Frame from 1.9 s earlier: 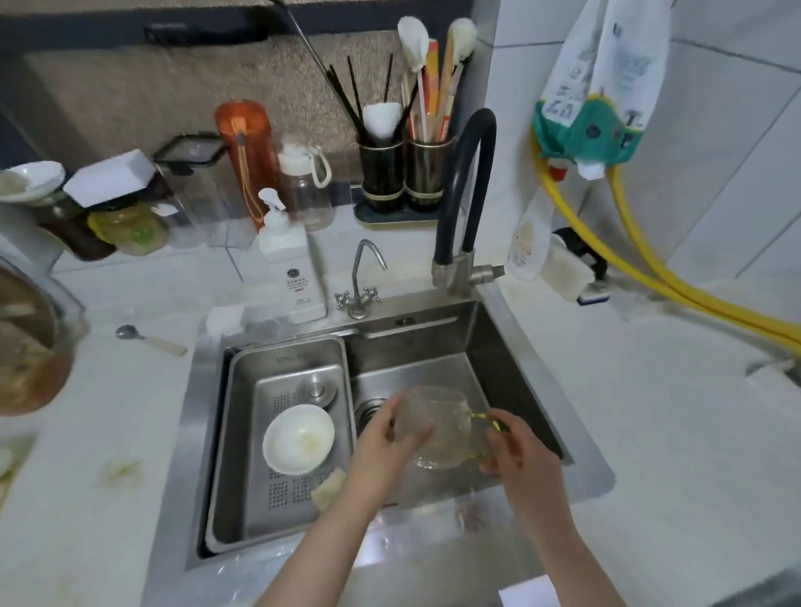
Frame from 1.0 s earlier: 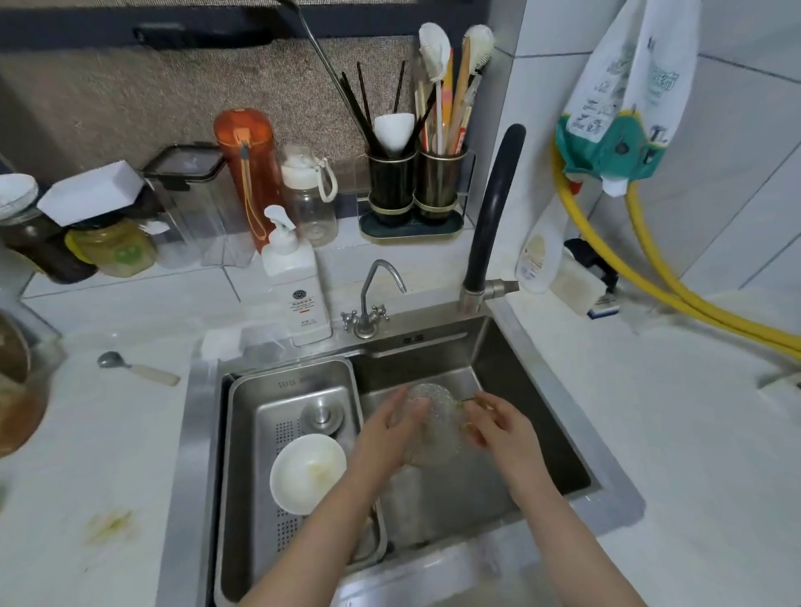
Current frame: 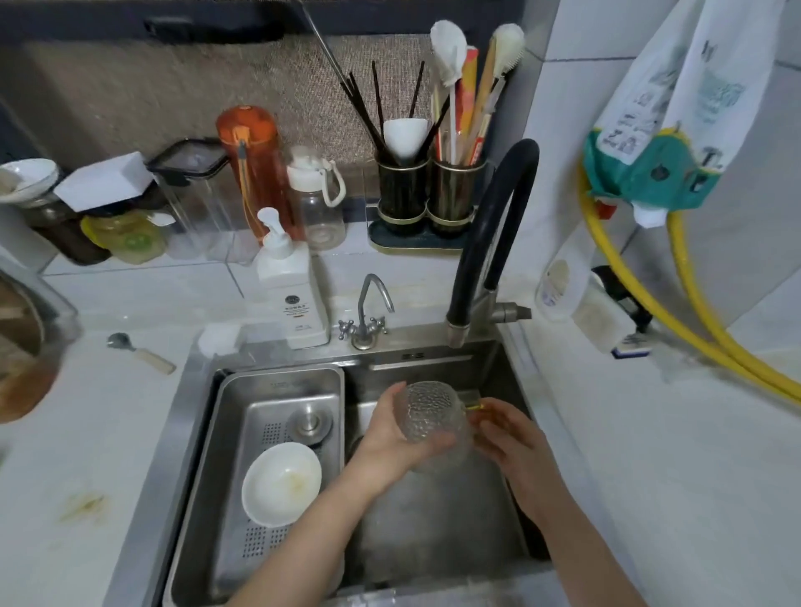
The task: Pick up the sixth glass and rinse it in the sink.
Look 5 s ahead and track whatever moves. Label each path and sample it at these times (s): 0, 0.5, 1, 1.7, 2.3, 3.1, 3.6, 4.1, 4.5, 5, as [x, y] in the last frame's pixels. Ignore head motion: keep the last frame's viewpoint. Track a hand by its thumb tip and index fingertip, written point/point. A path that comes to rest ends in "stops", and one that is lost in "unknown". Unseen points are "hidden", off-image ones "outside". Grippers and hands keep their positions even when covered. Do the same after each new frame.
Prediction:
textured glass mug with yellow handle: [433, 423] [457, 380] [459, 365] [456, 367] [445, 375] [450, 385] [455, 396] [429, 381] [436, 394] [441, 398]
left hand: [454, 444]/[408, 384] [487, 404]/[435, 348] [484, 390]/[438, 336] [482, 395]/[438, 338] [474, 404]/[440, 337] [462, 404]/[442, 354] [464, 384]/[435, 355] [440, 353]/[406, 337] [452, 371]/[420, 357] [452, 427]/[419, 370]
right hand: [482, 428]/[473, 407] [518, 324]/[535, 319] [526, 314]/[521, 318] [520, 329]/[519, 324] [480, 381]/[478, 382] [486, 396]/[483, 396] [493, 389]/[487, 393] [472, 371]/[462, 378] [471, 405]/[458, 417] [479, 411]/[475, 408]

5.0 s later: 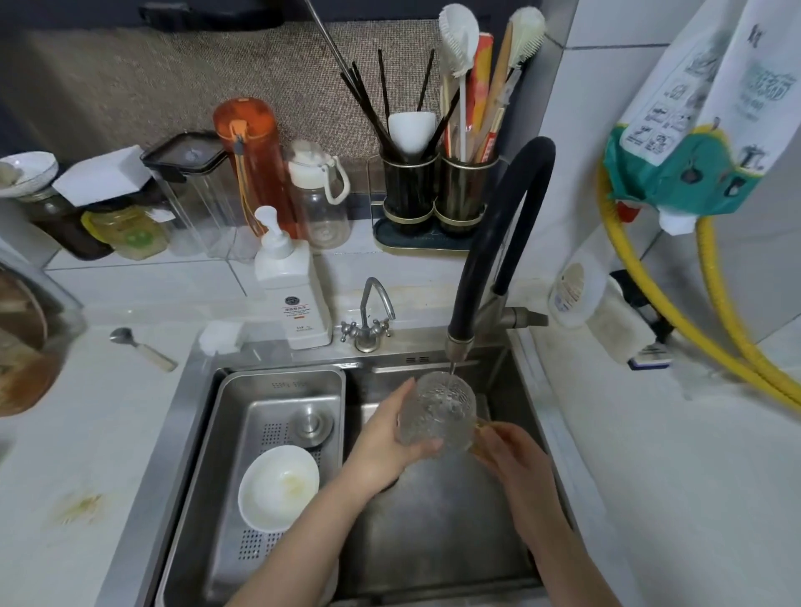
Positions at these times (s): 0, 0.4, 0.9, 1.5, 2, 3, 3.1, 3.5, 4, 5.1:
textured glass mug with yellow handle: [438, 413] [457, 426] [440, 426] [426, 405] [439, 417] [440, 406] [441, 409] [445, 410] [439, 398] [427, 423]
left hand: [448, 446]/[417, 381] [462, 462]/[441, 398] [440, 454]/[425, 396] [428, 390]/[411, 362] [427, 399]/[429, 403] [437, 375]/[449, 379] [438, 383]/[450, 388] [442, 387]/[453, 386] [434, 384]/[443, 386] [423, 376]/[434, 401]
right hand: [478, 429]/[475, 425] [494, 446]/[490, 438] [475, 451]/[472, 446] [468, 405]/[460, 410] [450, 387]/[439, 396] [441, 369]/[432, 378] [436, 376]/[425, 389] [447, 384]/[436, 380] [414, 361]/[412, 382] [425, 373]/[424, 367]

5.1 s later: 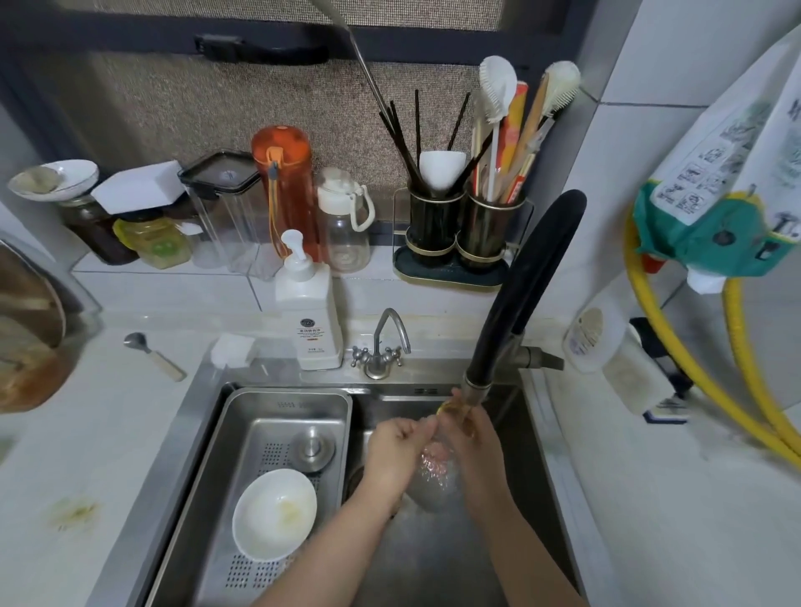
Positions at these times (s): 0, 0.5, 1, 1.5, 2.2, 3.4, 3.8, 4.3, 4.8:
textured glass mug with yellow handle: [434, 464] [440, 447] [457, 439] [442, 438] [443, 455] [454, 454] [443, 432] [399, 435] [456, 446]
left hand: [434, 413]/[443, 442] [432, 426]/[441, 435] [458, 421]/[461, 426] [437, 400]/[447, 408] [445, 450]/[433, 401] [470, 488]/[446, 412] [455, 430]/[424, 385] [414, 425]/[381, 395] [465, 410]/[429, 421]
right hand: [436, 411]/[436, 406] [433, 430]/[450, 406] [449, 432]/[448, 425] [435, 409]/[430, 411] [481, 431]/[438, 440] [487, 481]/[488, 476] [492, 431]/[485, 422] [436, 412]/[430, 413] [493, 420]/[475, 444]

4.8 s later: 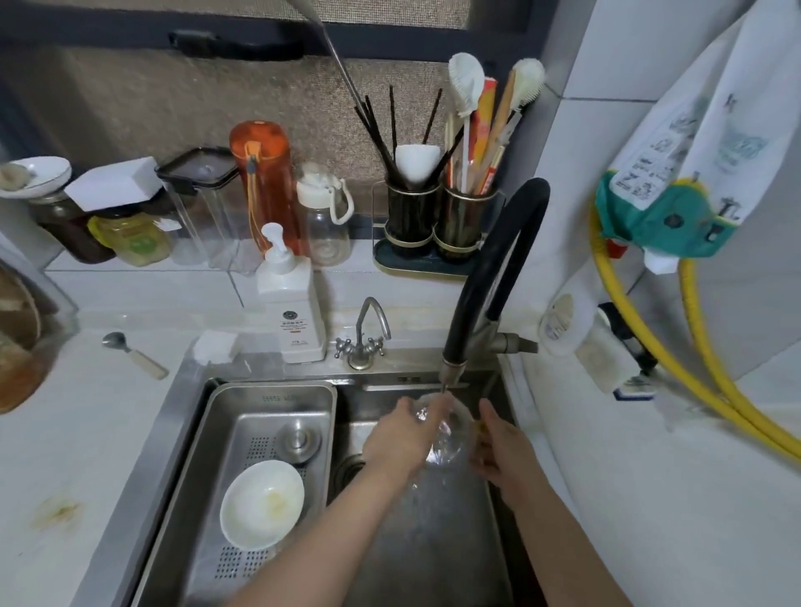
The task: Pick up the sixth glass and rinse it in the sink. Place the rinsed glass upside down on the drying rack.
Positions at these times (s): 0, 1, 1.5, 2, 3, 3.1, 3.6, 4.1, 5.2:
textured glass mug with yellow handle: [443, 428] [456, 417] [476, 404] [455, 416] [405, 493] [401, 503] [402, 515] [315, 582] outside
left hand: [450, 393]/[417, 405] [483, 438]/[449, 379] [510, 434]/[469, 365] [484, 446]/[445, 384] [384, 434]/[397, 462] [375, 437]/[394, 484] [392, 459]/[415, 479] [321, 594]/[273, 521] outside
right hand: [477, 402]/[461, 426] [509, 406]/[492, 400] [519, 355]/[540, 337] [513, 371]/[526, 340] [469, 475]/[455, 485] [467, 481]/[456, 497] [455, 502]/[456, 493] [337, 598]/[358, 513] outside

